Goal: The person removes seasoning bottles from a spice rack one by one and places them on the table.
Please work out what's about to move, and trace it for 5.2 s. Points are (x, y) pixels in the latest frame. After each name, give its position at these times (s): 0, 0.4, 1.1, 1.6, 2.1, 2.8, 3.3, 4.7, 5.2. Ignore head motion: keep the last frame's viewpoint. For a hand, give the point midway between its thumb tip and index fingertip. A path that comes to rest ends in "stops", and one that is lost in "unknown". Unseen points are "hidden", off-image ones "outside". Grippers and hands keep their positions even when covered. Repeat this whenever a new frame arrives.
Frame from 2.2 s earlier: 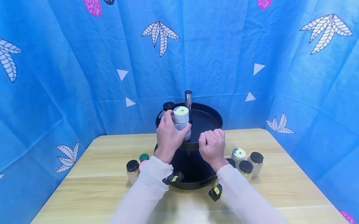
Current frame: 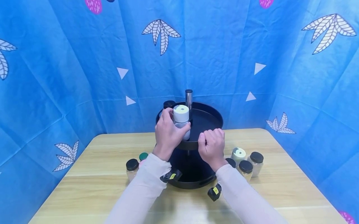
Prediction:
white seasoning bottle with pale green cap: (182, 122) (181, 121) (180, 121) (179, 120) (178, 119) (177, 117) (175, 116) (168, 117) (164, 117)
left hand: (178, 116) (177, 115) (176, 114) (175, 113) (174, 111) (173, 109) (170, 109) (163, 108) (158, 109)

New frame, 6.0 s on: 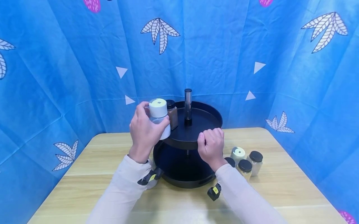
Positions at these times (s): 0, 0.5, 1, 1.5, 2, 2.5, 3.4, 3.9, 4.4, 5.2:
white seasoning bottle with pale green cap: (160, 118) (157, 119) (154, 120) (150, 121) (147, 124) (145, 126) (142, 129) (140, 132) (138, 134) (134, 141)
left hand: (155, 110) (152, 110) (149, 111) (145, 112) (142, 115) (140, 118) (136, 121) (135, 123) (133, 126) (128, 132)

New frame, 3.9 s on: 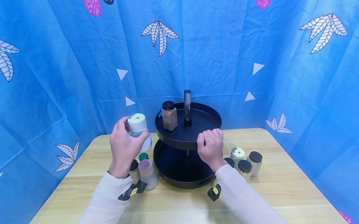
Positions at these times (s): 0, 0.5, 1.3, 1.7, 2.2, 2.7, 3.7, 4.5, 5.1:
white seasoning bottle with pale green cap: (140, 133) (138, 135) (134, 141) (132, 147) (131, 152) (128, 158) (130, 174) (132, 182) (134, 186)
left hand: (135, 124) (133, 126) (128, 132) (126, 139) (126, 144) (122, 152) (123, 168) (127, 176) (130, 181)

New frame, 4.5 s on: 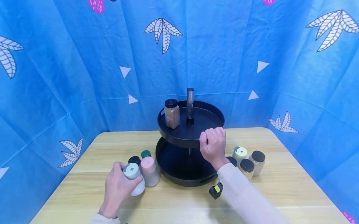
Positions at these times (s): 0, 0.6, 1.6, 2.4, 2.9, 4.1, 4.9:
square brown spice jar with black lid: (172, 114) (172, 114) (172, 114) (172, 114) (172, 114) (181, 120) (182, 121)
left hand: (129, 173) (132, 178) (129, 165) (163, 132) (168, 126) (180, 112) (180, 112)
right hand: (203, 137) (204, 138) (196, 134) (174, 138) (205, 134) (208, 133) (209, 133)

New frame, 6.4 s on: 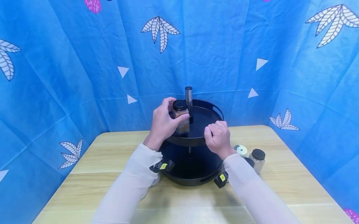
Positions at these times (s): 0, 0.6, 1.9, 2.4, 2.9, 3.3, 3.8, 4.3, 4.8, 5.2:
square brown spice jar with black lid: (181, 116) (180, 116) (168, 120) (164, 125) (160, 131) (160, 133) (159, 137) (159, 143) (158, 151) (159, 156)
left hand: (179, 107) (178, 105) (166, 108) (162, 112) (157, 118) (156, 121) (155, 127) (155, 135) (156, 141) (155, 147)

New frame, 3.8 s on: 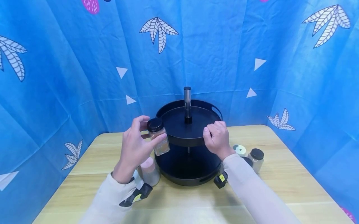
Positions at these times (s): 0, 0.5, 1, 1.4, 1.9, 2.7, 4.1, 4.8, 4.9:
square brown spice jar with black lid: (158, 136) (158, 143) (158, 150) (158, 155) (158, 160) (156, 166) (157, 179) stops
left hand: (154, 128) (154, 135) (155, 142) (154, 147) (155, 153) (155, 159) (159, 173) (158, 176) (158, 176)

